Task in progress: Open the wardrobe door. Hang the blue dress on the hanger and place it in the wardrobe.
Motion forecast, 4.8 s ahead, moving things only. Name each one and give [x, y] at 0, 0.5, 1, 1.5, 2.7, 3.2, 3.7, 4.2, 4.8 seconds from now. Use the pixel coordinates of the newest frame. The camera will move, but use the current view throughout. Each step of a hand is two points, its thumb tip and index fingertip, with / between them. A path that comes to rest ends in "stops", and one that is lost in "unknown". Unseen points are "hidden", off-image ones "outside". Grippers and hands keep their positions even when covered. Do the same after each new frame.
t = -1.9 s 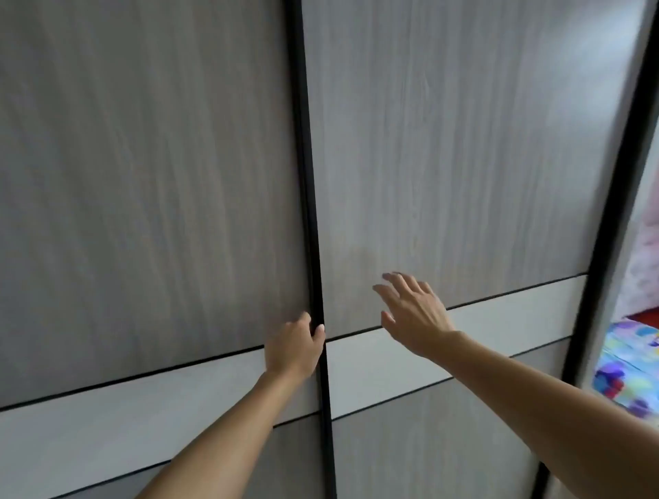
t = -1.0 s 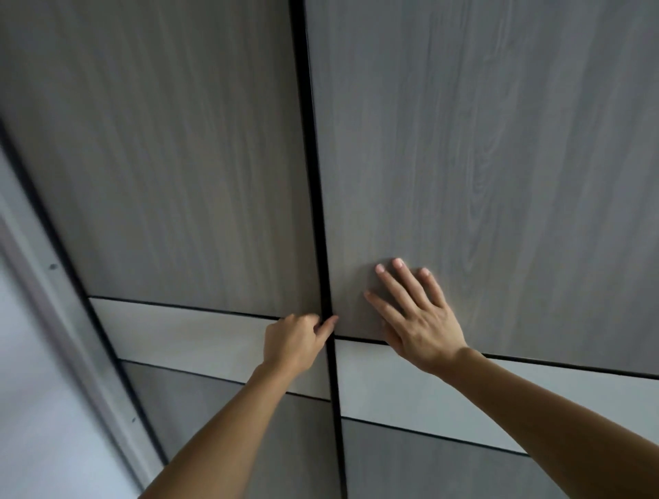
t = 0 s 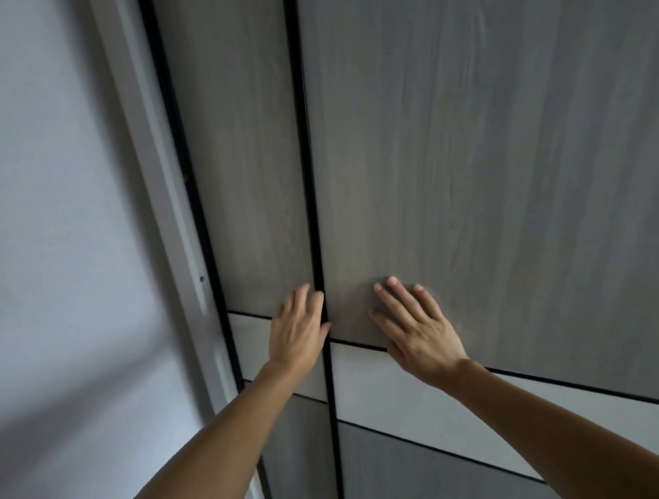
gray sliding wardrobe door with white stripe: [515, 273] [402, 266] [355, 263] [398, 258] hidden hidden hidden hidden hidden
left hand: [326, 331]/[316, 302] [232, 325]/[247, 299] [204, 320]/[204, 303] [259, 375]/[258, 363] unknown
right hand: [394, 335]/[378, 308] [317, 330]/[303, 308] [295, 332]/[277, 304] [355, 384]/[349, 365] unknown

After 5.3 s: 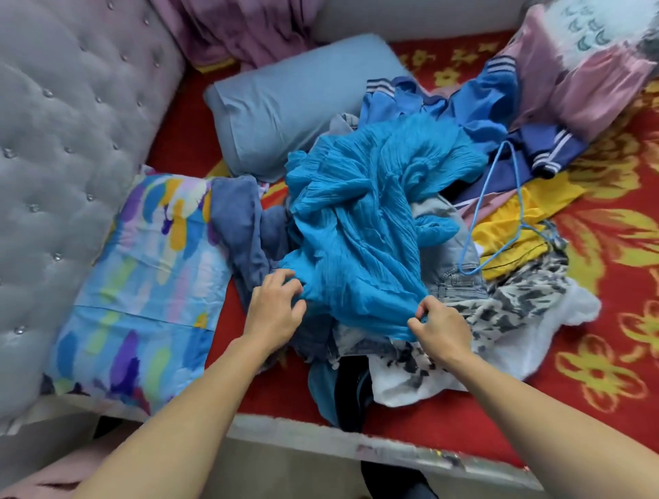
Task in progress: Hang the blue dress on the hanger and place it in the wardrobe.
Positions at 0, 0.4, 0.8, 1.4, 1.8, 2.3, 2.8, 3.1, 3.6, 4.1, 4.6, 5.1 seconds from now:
blue pleated dress: [369, 221] [391, 291] [462, 443] [430, 454] [444, 478] [464, 415] [438, 351] [435, 339] [446, 319] [445, 319] [446, 331] [450, 338]
blue wire hanger: [496, 216] [496, 216] [496, 216] [496, 216] [496, 216] [496, 216] [496, 216] [496, 216] [514, 201] [597, 118] outside [529, 214]
left hand: [302, 299]/[299, 295] [252, 302]/[236, 327] unknown
right hand: [413, 318]/[419, 316] [538, 334]/[549, 380] unknown

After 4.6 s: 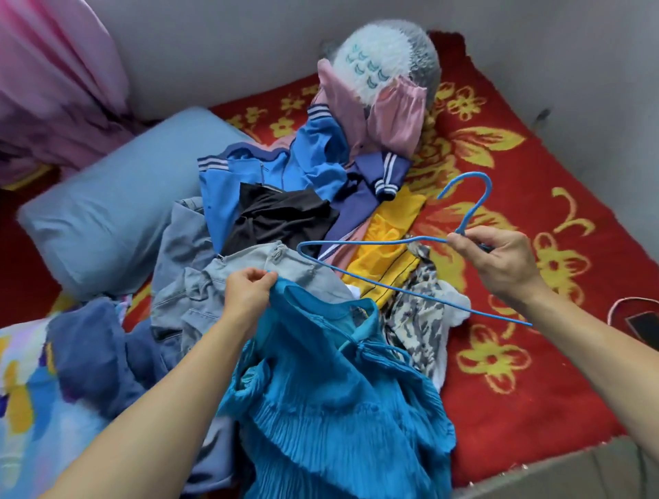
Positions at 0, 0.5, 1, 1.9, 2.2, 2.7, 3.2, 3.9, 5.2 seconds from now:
blue pleated dress: [345, 401] [346, 413] [343, 432] [340, 399] [335, 378] [301, 390] outside hidden hidden
blue wire hanger: [432, 268] [337, 306] [304, 321] [302, 284] [288, 273] [47, 455] hidden hidden hidden
left hand: [276, 271]/[273, 280] [298, 282]/[302, 281] [305, 326]/[264, 331] [285, 278]/[281, 288] [253, 267]/[246, 284] outside unknown
right hand: [448, 234]/[448, 246] [357, 273]/[357, 283] [364, 310]/[382, 295] [387, 286]/[402, 295] [363, 247]/[386, 256] [126, 422]/[174, 447] unknown

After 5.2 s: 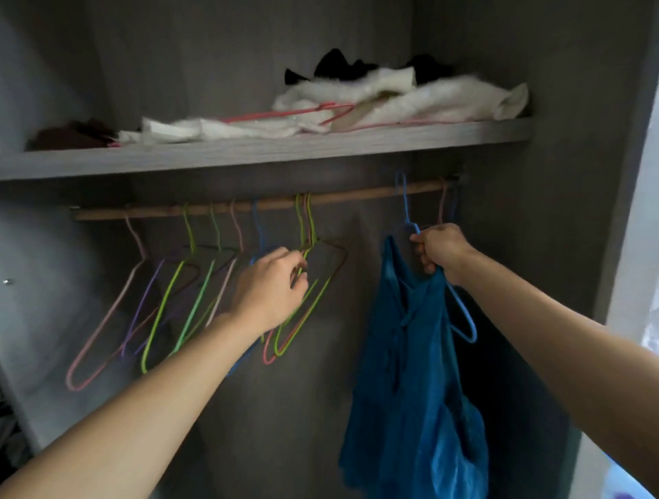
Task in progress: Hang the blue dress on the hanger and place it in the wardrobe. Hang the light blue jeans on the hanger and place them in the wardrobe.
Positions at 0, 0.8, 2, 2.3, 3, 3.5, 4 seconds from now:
blue pleated dress: [414, 386] [406, 413] [406, 413] [406, 413] hidden hidden hidden
blue wire hanger: [424, 262] [426, 278] [426, 278] [426, 278] hidden hidden hidden
darker blue wire hanger: [454, 206] [447, 217] [615, 451] outside hidden hidden hidden
left hand: [305, 273]/[305, 269] [363, 272]/[360, 266] [462, 411]/[456, 404] outside outside unknown
right hand: [418, 239]/[411, 244] [444, 230]/[444, 243] outside unknown

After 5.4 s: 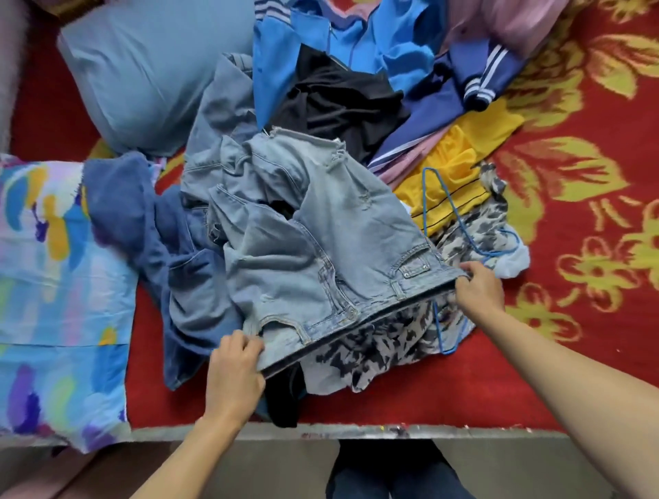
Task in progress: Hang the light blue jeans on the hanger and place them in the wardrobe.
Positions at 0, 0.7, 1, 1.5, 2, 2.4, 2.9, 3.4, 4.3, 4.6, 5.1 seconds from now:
darker blue wire hanger: [453, 247] [453, 247] [453, 247] [453, 247] [453, 247] [453, 247] [446, 231] [395, 193] [326, 271] [310, 269] [299, 261]
light blue jeans: [314, 247] [162, 259] hidden hidden outside [358, 349] [355, 332] [349, 322] [332, 341] [337, 336] [336, 335]

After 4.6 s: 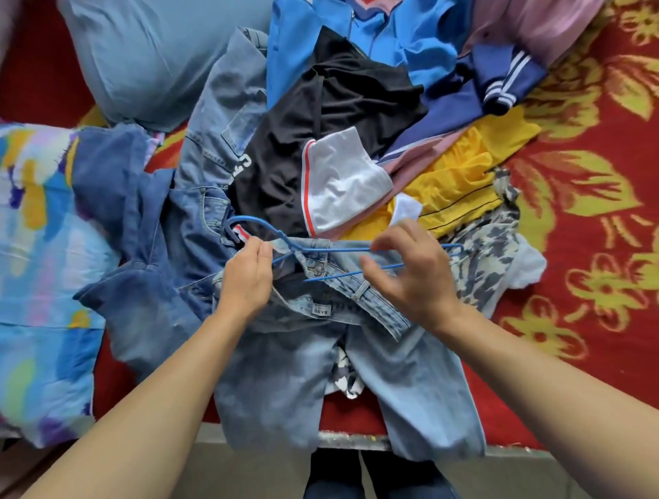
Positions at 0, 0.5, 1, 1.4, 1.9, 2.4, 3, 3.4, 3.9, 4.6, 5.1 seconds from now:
darker blue wire hanger: [314, 259] [301, 250] [307, 258] [316, 288] [342, 265] [354, 261] [315, 250] [319, 285] [325, 256] [344, 256] [371, 236]
left hand: [267, 241]/[265, 261] [257, 217]/[255, 256] [262, 222]/[257, 262] [279, 246]/[273, 268] [293, 236]/[282, 262] [323, 234]/[298, 255] [251, 235]/[247, 245] [281, 270]/[257, 281] [278, 240]/[255, 259] [294, 246]/[275, 259] [206, 230]/[204, 253]
right hand: [366, 253]/[375, 250] [369, 331]/[374, 312] [380, 319]/[393, 293] [436, 285]/[437, 282] [464, 266]/[459, 268] [391, 277]/[383, 230] [415, 251]/[427, 223] [452, 276]/[446, 280] [468, 252]/[468, 269] [384, 235]/[394, 257] [425, 210]/[438, 237]

